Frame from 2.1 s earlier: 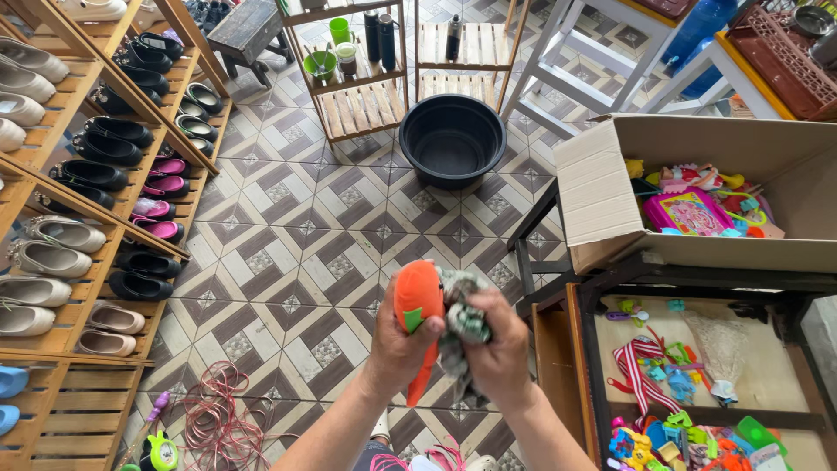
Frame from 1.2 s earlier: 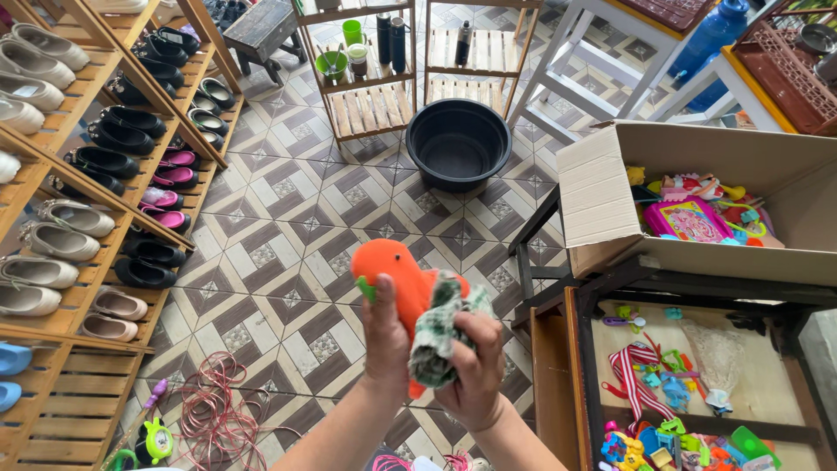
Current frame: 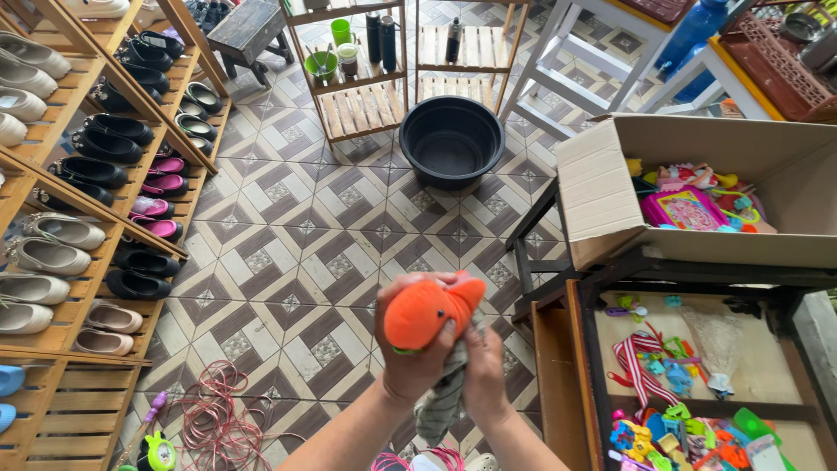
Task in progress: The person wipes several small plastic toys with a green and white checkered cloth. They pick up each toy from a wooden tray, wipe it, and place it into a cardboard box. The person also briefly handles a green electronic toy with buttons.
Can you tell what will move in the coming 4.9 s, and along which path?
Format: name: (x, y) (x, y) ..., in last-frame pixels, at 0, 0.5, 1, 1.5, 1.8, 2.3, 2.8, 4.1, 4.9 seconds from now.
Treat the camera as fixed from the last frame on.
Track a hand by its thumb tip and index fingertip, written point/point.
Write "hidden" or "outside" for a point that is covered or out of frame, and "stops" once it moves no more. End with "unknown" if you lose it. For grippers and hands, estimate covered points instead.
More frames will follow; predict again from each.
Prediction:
orange plush toy: (429, 311) (475, 323) (464, 312) (405, 257) (431, 270) (495, 286) (629, 274) (650, 203) (650, 203)
green and white checkered cloth: (446, 386) (496, 395) (493, 376) (485, 289) (475, 247) (566, 258) (687, 326) (706, 276) (588, 328)
left hand: (451, 317)/(419, 282) (502, 330)/(472, 293) (492, 317)/(462, 280) (419, 264)/(400, 228) (448, 293)/(442, 259) (506, 307)/(517, 277) (647, 275)/(642, 252) (674, 259)/(684, 251) (580, 342)/(575, 308)
right hand: (469, 320)/(448, 312) (511, 329)/(485, 319) (528, 308)/(509, 299) (504, 275)/(506, 263) (457, 246)/(461, 230) (524, 292)/(524, 266) (686, 321)/(706, 306) (750, 288)/(745, 273) (623, 329)/(610, 322)

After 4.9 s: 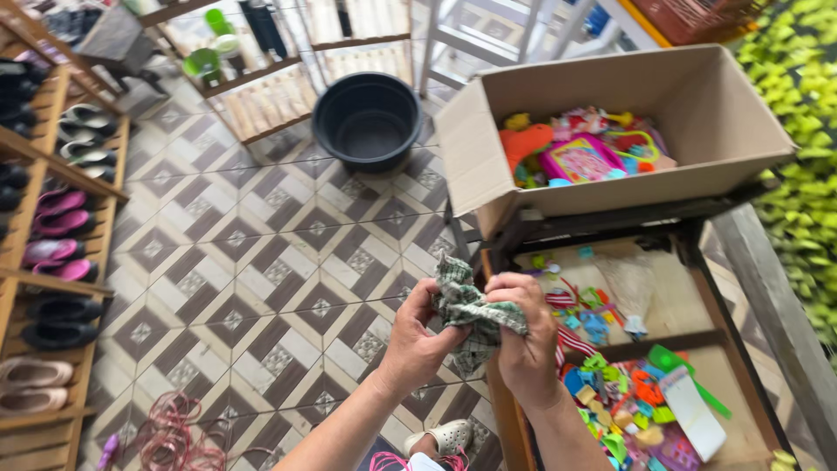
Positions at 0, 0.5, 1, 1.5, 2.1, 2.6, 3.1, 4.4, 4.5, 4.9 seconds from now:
green and white checkered cloth: (468, 311) (343, 339) (244, 342) (222, 366) (348, 452) outside (439, 452) (482, 384) (551, 413) outside
left hand: (468, 326)/(460, 291) (313, 344)/(297, 309) (201, 334)/(172, 320) (190, 352)/(168, 349) (302, 467)/(276, 428) (399, 461)/(394, 456) (415, 469)/(414, 435) (402, 361)/(398, 359) (448, 370)/(444, 369) (613, 443)/(607, 434)
right hand: (495, 309)/(486, 303) (385, 315)/(376, 315) (294, 305)/(285, 297) (251, 387)/(250, 379) (393, 392)/(382, 388) outside/(464, 429) (449, 416)/(434, 408) (536, 400)/(530, 371) (617, 446)/(609, 408) outside

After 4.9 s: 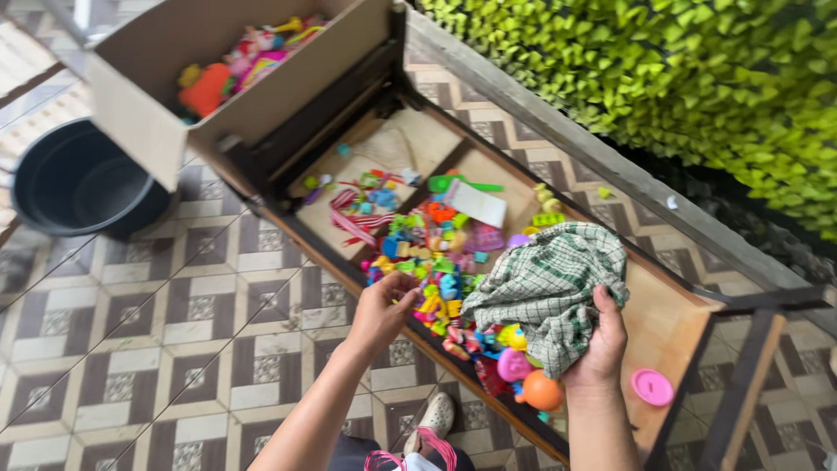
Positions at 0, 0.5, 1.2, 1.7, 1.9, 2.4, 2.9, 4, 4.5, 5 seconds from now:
green and white checkered cloth: (552, 288) (559, 274) (526, 266) (516, 268) (476, 259) (380, 281) (211, 374) (177, 367) (162, 380) (118, 415)
purple toy doctor tool: hidden (412, 272) (421, 274) (423, 250) (451, 259) (380, 279) (142, 398) (91, 372) (76, 381) (21, 425)
left hand: (419, 291)/(416, 289) (408, 280)/(404, 274) (407, 291)/(408, 281) (412, 271)/(411, 261) (435, 284)/(434, 269) (359, 331)/(352, 317) (145, 423)/(116, 411) (92, 438)/(43, 439) (78, 440)/(40, 449) outside
right hand: (604, 286)/(577, 261) (590, 275)/(577, 258) (551, 264)/(543, 254) (535, 270)/(526, 252) (471, 279)/(477, 250) (377, 284)/(387, 259) (193, 361)/(201, 340) (167, 365)/(170, 336) (144, 380)/(155, 355) (94, 422)/(103, 398)

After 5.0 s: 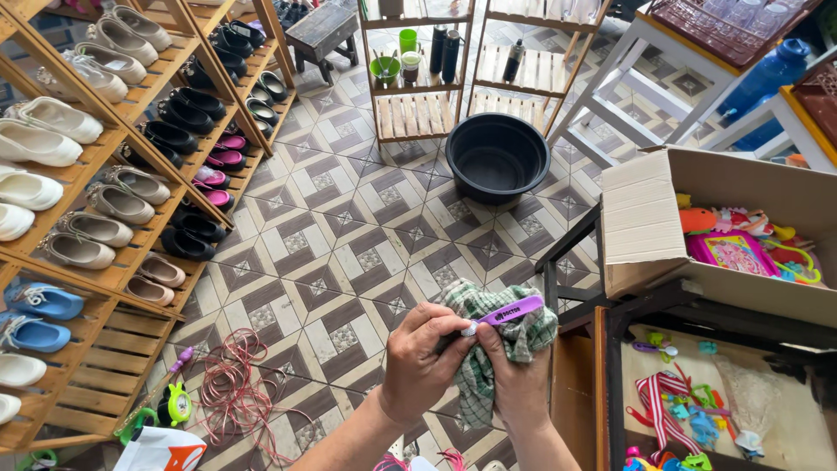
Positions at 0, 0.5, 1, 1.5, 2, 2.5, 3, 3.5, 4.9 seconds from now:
green and white checkered cloth: (497, 338) (492, 346) (546, 351) (633, 372) (763, 397) (744, 354) outside outside outside
purple toy doctor tool: (507, 313) (496, 321) (532, 347) (649, 368) (761, 381) (705, 238) hidden hidden hidden
yellow ring rattle: (652, 421) (652, 421) (652, 421) (652, 421) (652, 421) (652, 421) (652, 421) (650, 441) (730, 408)
left hand: (472, 334)/(467, 322) (463, 342)/(464, 335) (491, 351)/(496, 347) (605, 371)/(604, 357) (719, 387)/(739, 373) (674, 243)/(678, 232) (730, 293)/(735, 289) (656, 456)/(668, 451) (743, 401)/(747, 386)
right hand: (489, 329)/(495, 317) (495, 353)/(496, 328) (548, 350)/(558, 330) (652, 368)/(659, 348) (780, 388)/(780, 379) (781, 351)/(788, 349) outside outside outside

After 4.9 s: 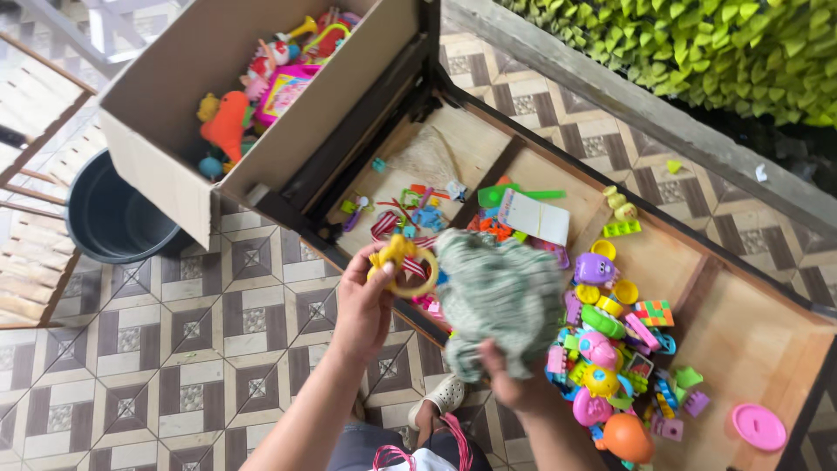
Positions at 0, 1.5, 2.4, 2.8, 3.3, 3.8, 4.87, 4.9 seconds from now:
green and white checkered cloth: (500, 298) outside outside outside outside outside outside outside
yellow ring rattle: (404, 266) outside outside outside outside outside outside outside
left hand: (389, 267)/(386, 246) outside outside outside outside outside outside outside
right hand: (489, 337)/(503, 289) outside outside outside outside outside outside outside

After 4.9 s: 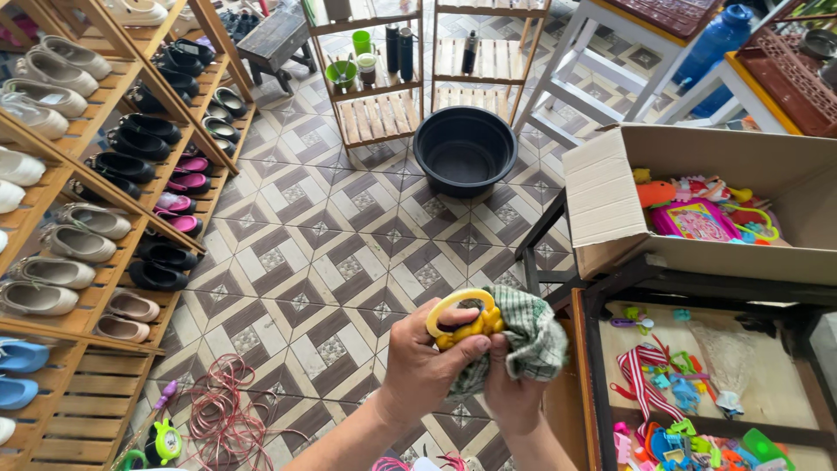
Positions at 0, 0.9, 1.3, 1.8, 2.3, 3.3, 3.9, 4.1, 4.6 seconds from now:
green and white checkered cloth: (521, 338) (452, 273) (430, 264) (429, 269) (455, 275) (607, 323) (706, 342) (705, 348) (705, 339)
yellow ring rattle: (464, 318) (419, 273) (398, 256) (387, 276) (416, 272) (584, 322) (692, 333) (717, 341) (656, 178)
left hand: (484, 342)/(476, 314) (431, 284)/(430, 260) (406, 266)/(404, 242) (400, 278)/(410, 257) (431, 287)/(428, 253) (588, 334)/(588, 304) (684, 343)/(711, 321) (706, 349)/(734, 330) (661, 181)/(656, 158)
right hand: (503, 337)/(507, 319) (460, 294)/(449, 264) (429, 302)/(422, 268) (405, 299)/(414, 276) (431, 297)/(440, 277) (596, 344)/(591, 317) (710, 368)/(692, 331) (728, 354)/(700, 329) (736, 337)/(731, 332)

